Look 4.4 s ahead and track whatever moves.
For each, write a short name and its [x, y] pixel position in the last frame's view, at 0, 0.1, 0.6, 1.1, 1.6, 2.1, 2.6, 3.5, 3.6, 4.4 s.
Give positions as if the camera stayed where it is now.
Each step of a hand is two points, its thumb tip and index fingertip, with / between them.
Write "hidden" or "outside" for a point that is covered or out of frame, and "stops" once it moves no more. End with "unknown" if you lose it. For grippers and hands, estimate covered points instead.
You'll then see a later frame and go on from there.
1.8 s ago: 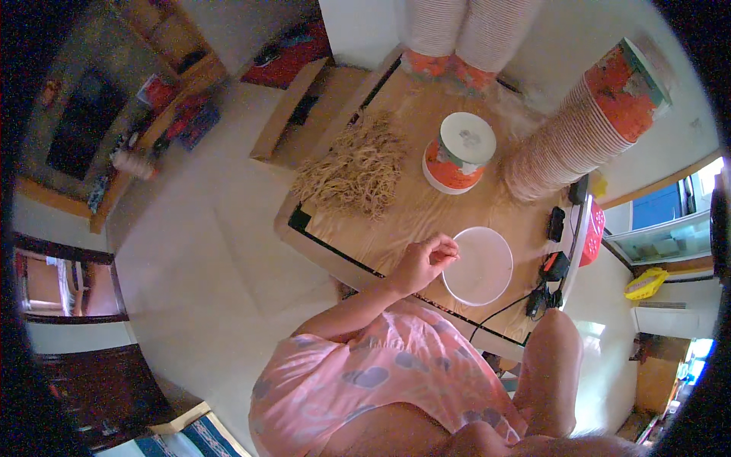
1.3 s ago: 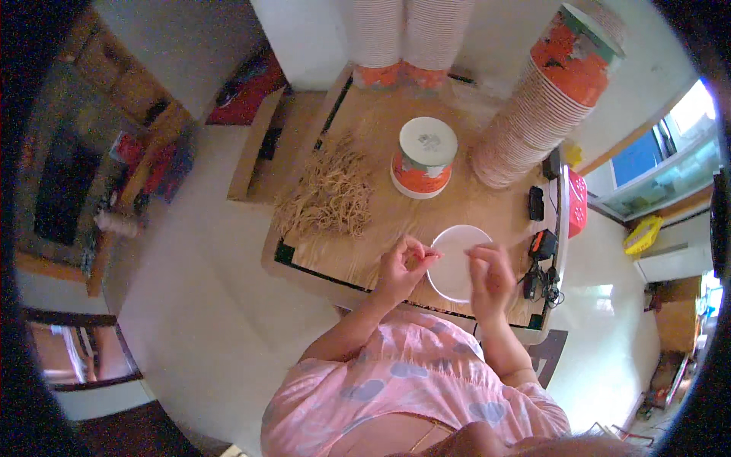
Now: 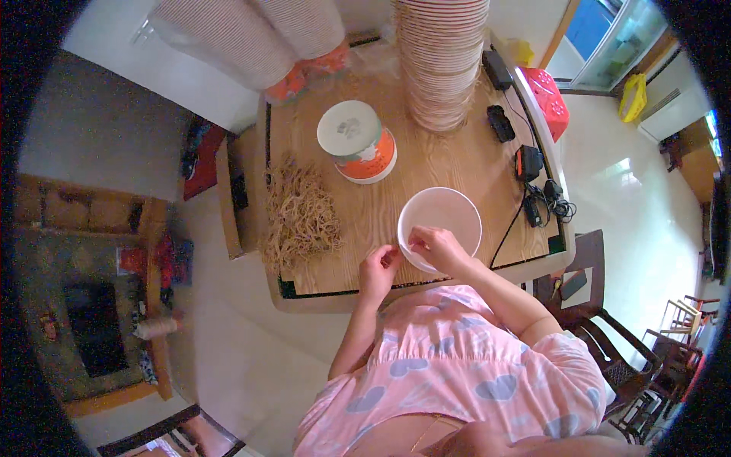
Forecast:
orange and green paper bucket with white interior: [440, 225] [440, 225] [440, 225] [440, 225] [440, 225] [440, 225] [440, 225] [431, 261] [430, 262] [431, 268]
piece of tan twine: [405, 248] [404, 247] [405, 248] [404, 247] [404, 247] [404, 248] [398, 264] [401, 225] [401, 226] [408, 232]
left hand: [398, 256]/[394, 249] [397, 257]/[395, 248] [398, 256]/[396, 250] [400, 257]/[397, 249] [398, 255]/[395, 251] [400, 253]/[395, 251] [391, 249]/[393, 251] [403, 223]/[399, 222] [402, 224]/[398, 222] [403, 234]/[399, 233]
right hand: [416, 248]/[416, 242] [414, 249]/[413, 243] [412, 251]/[413, 244] [410, 248]/[411, 242] [410, 249]/[410, 241] [410, 249]/[410, 241] [407, 266]/[395, 256] [405, 229]/[405, 222] [405, 228]/[406, 222] [413, 230]/[414, 227]

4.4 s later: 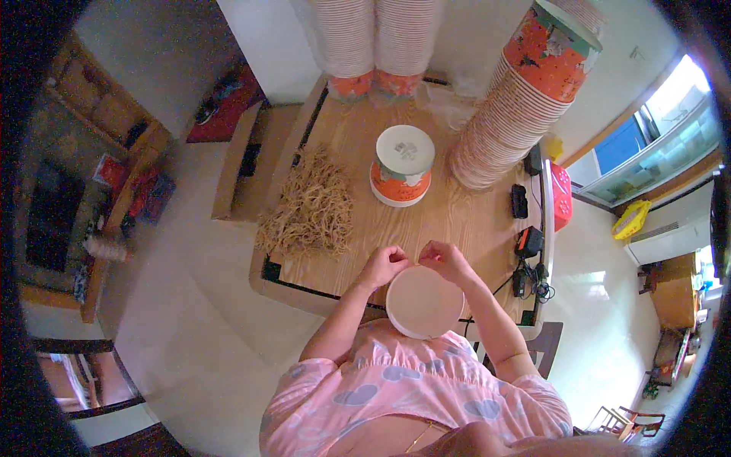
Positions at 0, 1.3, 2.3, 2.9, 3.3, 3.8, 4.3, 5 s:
piece of tan twine: [415, 262] [426, 244] [420, 252] stops
left hand: [409, 263]/[405, 260] [418, 254]/[417, 256] [414, 257]/[412, 257] [413, 257]/[411, 256] [415, 258]/[412, 257] [407, 254]/[405, 248] [412, 251]/[414, 247] [406, 259]/[409, 254]
right hand: [421, 262]/[422, 260] [436, 227]/[436, 222] [427, 246]/[430, 251] [423, 258]/[418, 249] [426, 249]/[432, 256] [418, 246]/[421, 246] [417, 237]/[422, 240] [415, 254]/[417, 251]

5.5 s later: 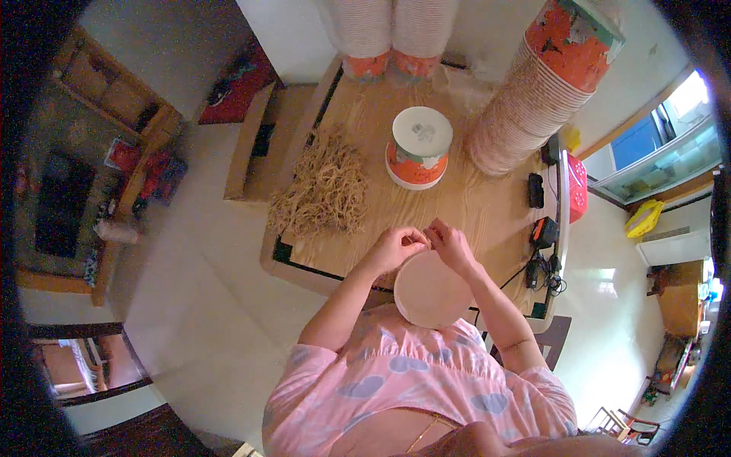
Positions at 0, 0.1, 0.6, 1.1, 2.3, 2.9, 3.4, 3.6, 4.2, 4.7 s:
orange and green paper bucket with white interior: [433, 288] [433, 288] [435, 287] [435, 286] [436, 287] [435, 287] [431, 280] [428, 279] [431, 274] [428, 272]
piece of tan twine: [429, 244] [431, 243] [429, 237] [429, 236] [430, 244] [433, 247] [432, 239] [433, 241] [427, 233] [423, 231]
left hand: [423, 244]/[424, 243] [427, 244]/[427, 242] [426, 241]/[428, 237] [418, 241]/[427, 243] [430, 247]/[427, 242] [432, 247]/[429, 243] [436, 242]/[431, 235] [432, 236]/[431, 235] [418, 226]/[422, 227] [417, 226]/[418, 226]

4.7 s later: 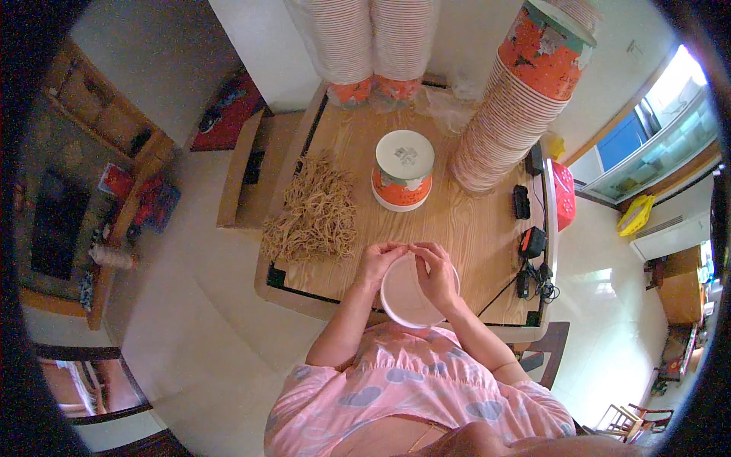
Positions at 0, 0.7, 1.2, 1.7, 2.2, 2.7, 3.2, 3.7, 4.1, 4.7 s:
right hand: [419, 257]/[414, 248] [409, 251]/[410, 246] [409, 249]/[412, 245] [404, 267]/[409, 260] [412, 254]/[414, 246] [411, 251]/[413, 245] [415, 251]/[417, 247] stops

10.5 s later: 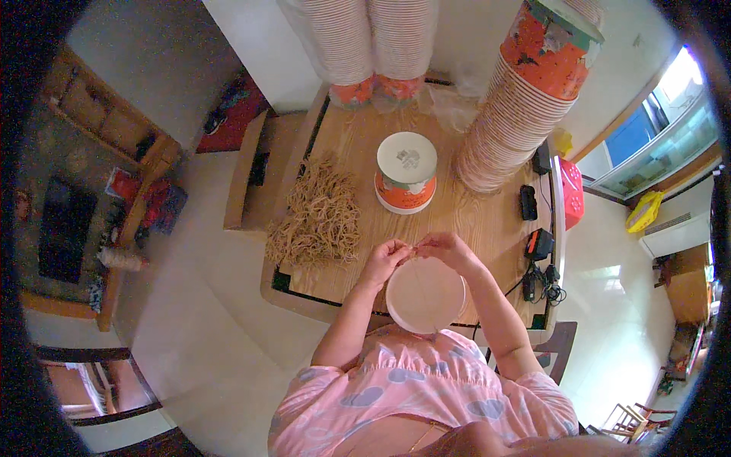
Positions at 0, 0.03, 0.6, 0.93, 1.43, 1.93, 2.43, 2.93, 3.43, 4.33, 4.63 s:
piece of tan twine: [415, 255] [415, 255] [420, 257] [415, 257] [418, 252] [416, 253] [412, 256] [421, 267] [419, 267] [423, 283] [426, 276]
left hand: [409, 248]/[409, 250] [409, 248]/[409, 250] [417, 258]/[416, 261] [409, 249]/[411, 247] [416, 253]/[414, 254] [414, 249]/[412, 249] [408, 244]/[407, 249] [421, 266]/[422, 259] [418, 266]/[417, 262] [421, 262]/[417, 261] [420, 257]/[416, 255]
right hand: [422, 251]/[418, 249] [422, 251]/[418, 250] [419, 255]/[420, 253] [419, 258]/[422, 259] [420, 249]/[422, 251] [421, 253]/[420, 257] [425, 265]/[423, 268] [426, 274]/[425, 271] [426, 275]/[426, 272] [435, 284]/[435, 275] [438, 275]/[438, 269]

